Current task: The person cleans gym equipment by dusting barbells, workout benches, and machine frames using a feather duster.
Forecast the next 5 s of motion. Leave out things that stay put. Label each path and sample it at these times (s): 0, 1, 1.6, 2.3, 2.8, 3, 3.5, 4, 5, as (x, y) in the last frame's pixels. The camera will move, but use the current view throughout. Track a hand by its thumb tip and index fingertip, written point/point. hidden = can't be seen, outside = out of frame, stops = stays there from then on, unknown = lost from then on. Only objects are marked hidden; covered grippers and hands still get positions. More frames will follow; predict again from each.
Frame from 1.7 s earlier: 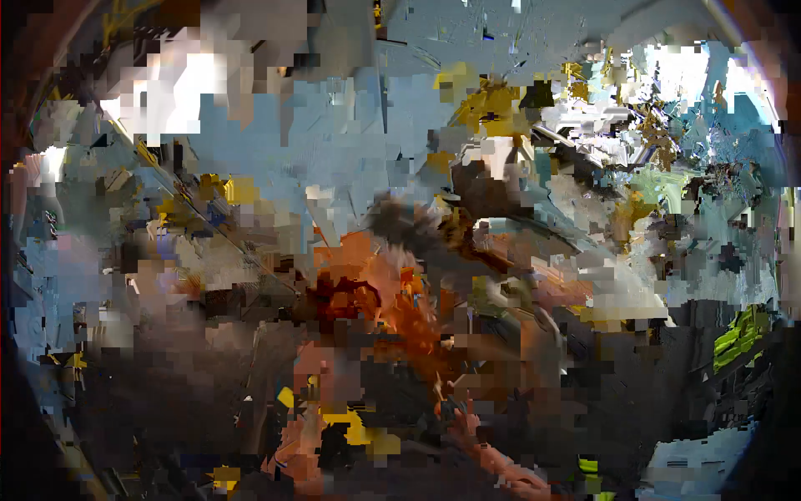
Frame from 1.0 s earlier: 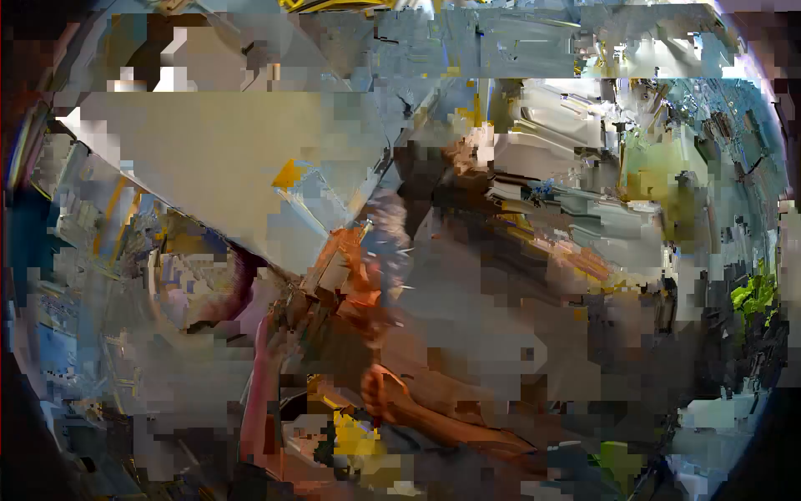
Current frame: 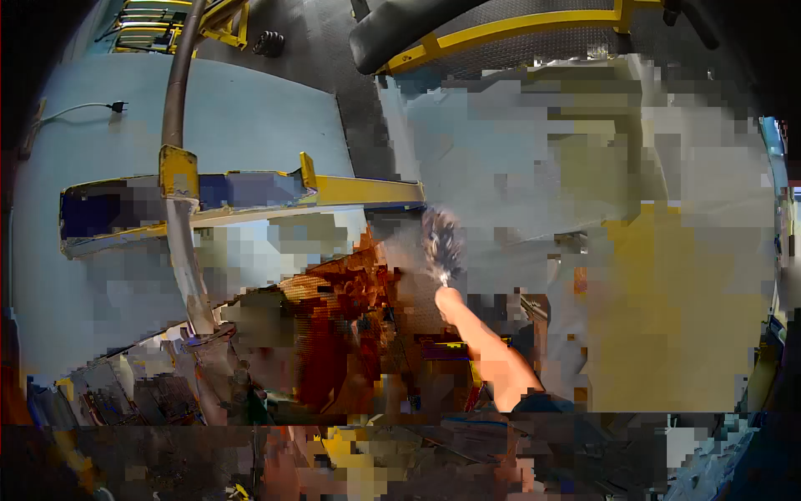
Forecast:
brown feather duster: (441, 240) (455, 188) (372, 163) (323, 169) (400, 94) (410, 50) (398, 8) outside hidden
left hand: (239, 373)/(220, 350) (242, 371)/(218, 353) (259, 380)/(215, 370) (438, 156)/(417, 152) (448, 100)/(433, 108) (447, 69)/(430, 78) (434, 32)/(417, 41) (418, 18)/(405, 24) outside
right hand: (440, 285)/(439, 299) (490, 216)/(495, 213) (455, 161)/(453, 162) (429, 126)/(424, 136) (458, 64)/(458, 68) (458, 41)/(452, 44) (422, 5)/(422, 10) outside outside

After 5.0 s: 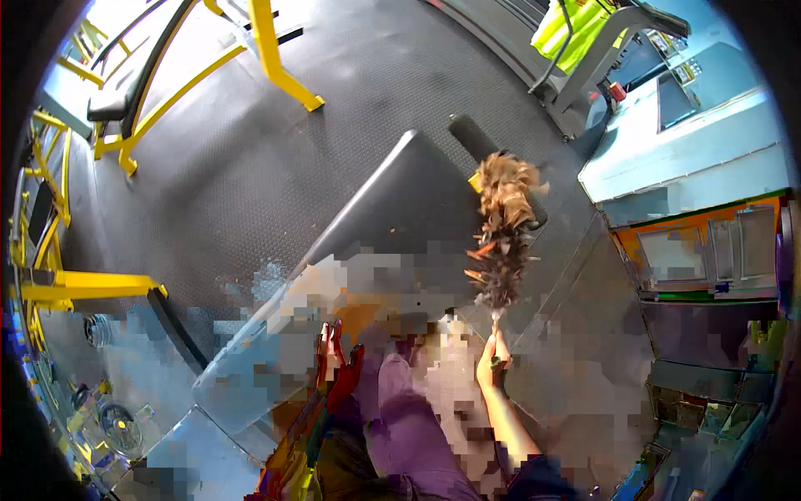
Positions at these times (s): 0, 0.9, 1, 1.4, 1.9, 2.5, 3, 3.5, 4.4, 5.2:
brown feather duster: (503, 229) (481, 197) (476, 192) (473, 214) (490, 208) (498, 144) (533, 164) (387, 361) (112, 440) hidden
left hand: (360, 349)/(335, 323) (495, 217)/(493, 202) (493, 217)/(492, 203) (490, 217)/(492, 204) (491, 216)/(485, 206) (491, 220)/(492, 203) (531, 231)/(523, 222) outside outside unknown
right hand: (491, 338)/(493, 330) (540, 270)/(534, 273) (533, 270)/(526, 273) (514, 273)/(508, 275) (528, 253)/(524, 253) (556, 204)/(552, 203) (564, 238)/(558, 235) (527, 367)/(515, 354) (208, 479)/(198, 473) (53, 332)/(54, 324)

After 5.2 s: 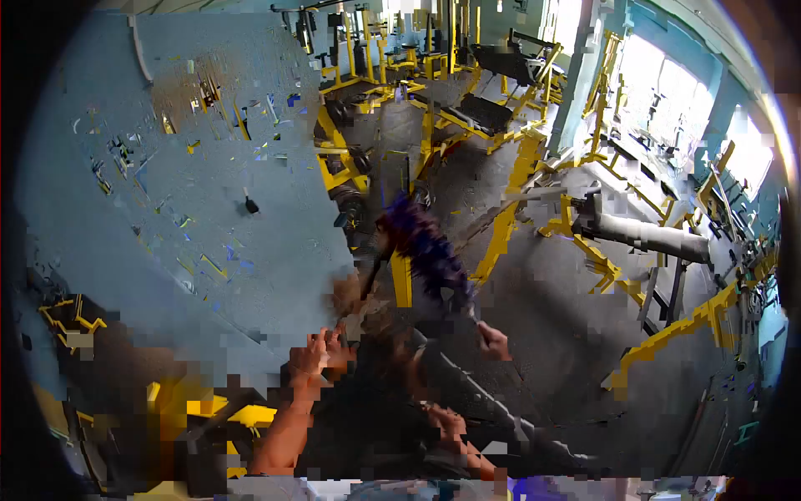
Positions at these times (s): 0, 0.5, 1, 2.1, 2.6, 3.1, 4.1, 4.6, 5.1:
brown feather duster: (423, 250) (451, 254) (429, 272) (438, 194) (397, 249) (431, 310) (404, 365) (403, 343) (437, 294)
left hand: (357, 345)/(338, 323) (366, 317)/(350, 301) (367, 318)/(353, 301) (366, 319)/(352, 302) (367, 318)/(350, 304) (385, 280)/(377, 257) (368, 283)/(359, 275) (370, 286)/(354, 266) (385, 280)/(379, 256)
right hand: (480, 331)/(479, 326) (483, 232)/(481, 236) (391, 309)/(388, 306) (443, 294)/(444, 282) (446, 316)/(445, 312) (460, 333)/(457, 331) (403, 394)/(401, 399) (442, 367)/(440, 368) (443, 390)/(442, 389)

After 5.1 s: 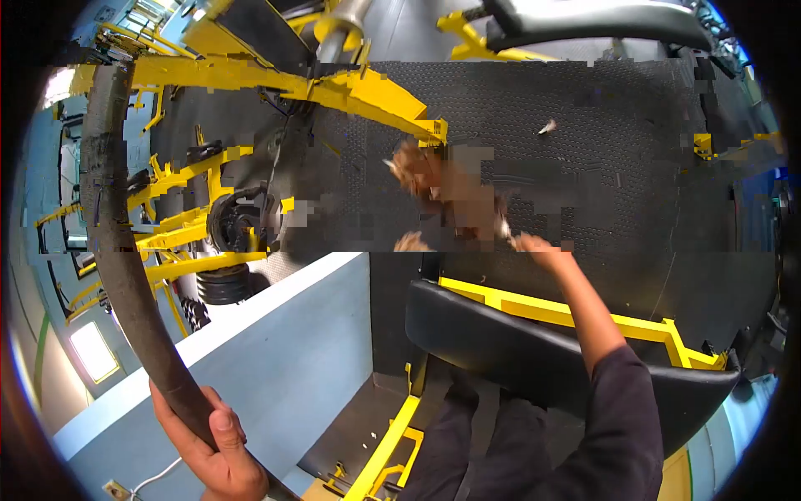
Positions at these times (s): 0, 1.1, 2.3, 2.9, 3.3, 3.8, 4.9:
brown feather duster: (444, 188) hidden (707, 447) (760, 357) hidden hidden hidden
left hand: (279, 308)/(248, 260) (486, 488)/(488, 477) (651, 462)/(648, 458) (703, 409)/(699, 402) (734, 398)/(731, 396) unknown
right hand: (465, 343)/(464, 338) outside (679, 490)/(679, 485) (748, 401)/(748, 394) unknown

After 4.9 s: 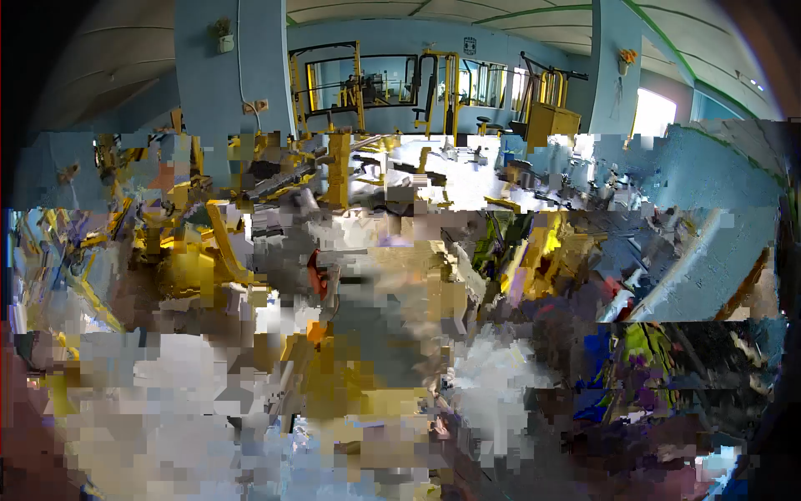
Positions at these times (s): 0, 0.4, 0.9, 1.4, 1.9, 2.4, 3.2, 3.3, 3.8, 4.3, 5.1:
brown feather duster: (437, 307) (449, 313) (395, 264) (493, 282) hidden hidden (548, 209) (529, 257) (607, 274) (576, 263) (694, 275)
left hand: (334, 266)/(315, 251) (336, 264)/(335, 257) (338, 268)/(330, 255) (351, 285)/(347, 248) (394, 273)/(395, 242) (397, 268)/(393, 241) (537, 236)/(506, 208) (528, 234)/(496, 211) (530, 237)/(518, 220) (574, 258)/(573, 237) (614, 243)/(608, 231)
right hand: (434, 413)/(435, 395) (452, 430)/(457, 411) (460, 384)/(458, 351) (487, 404)/(495, 386) (462, 403)/(469, 390) (534, 409)/(543, 395) (599, 299)/(592, 290) (573, 337)/(568, 327) (588, 352)/(587, 343) (584, 348)/(577, 343) (645, 310)/(646, 305)

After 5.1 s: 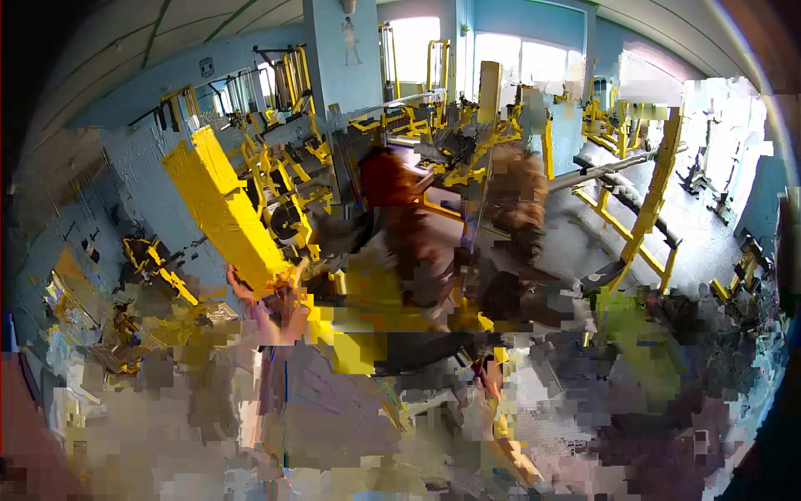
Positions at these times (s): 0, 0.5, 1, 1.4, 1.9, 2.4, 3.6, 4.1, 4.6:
brown feather duster: (513, 232) (484, 184) (473, 186) (412, 204) (536, 142) (544, 144) (501, 165) (489, 97) (486, 181)
left hand: (302, 311)/(284, 296) (393, 222)/(375, 216) (403, 220)/(382, 196) (419, 203)/(400, 193) (459, 168)/(444, 164) (459, 163)/(448, 162) (459, 167)/(444, 160) (461, 167)/(445, 162) (453, 174)/(443, 160)
right hand: (443, 341)/(442, 328) (490, 259)/(487, 251) (463, 333)/(453, 325) (520, 260)/(517, 253) (550, 186)/(545, 181) (577, 203)/(574, 200) (528, 212)/(525, 213) (539, 148)/(536, 149) (514, 187)/(513, 187)

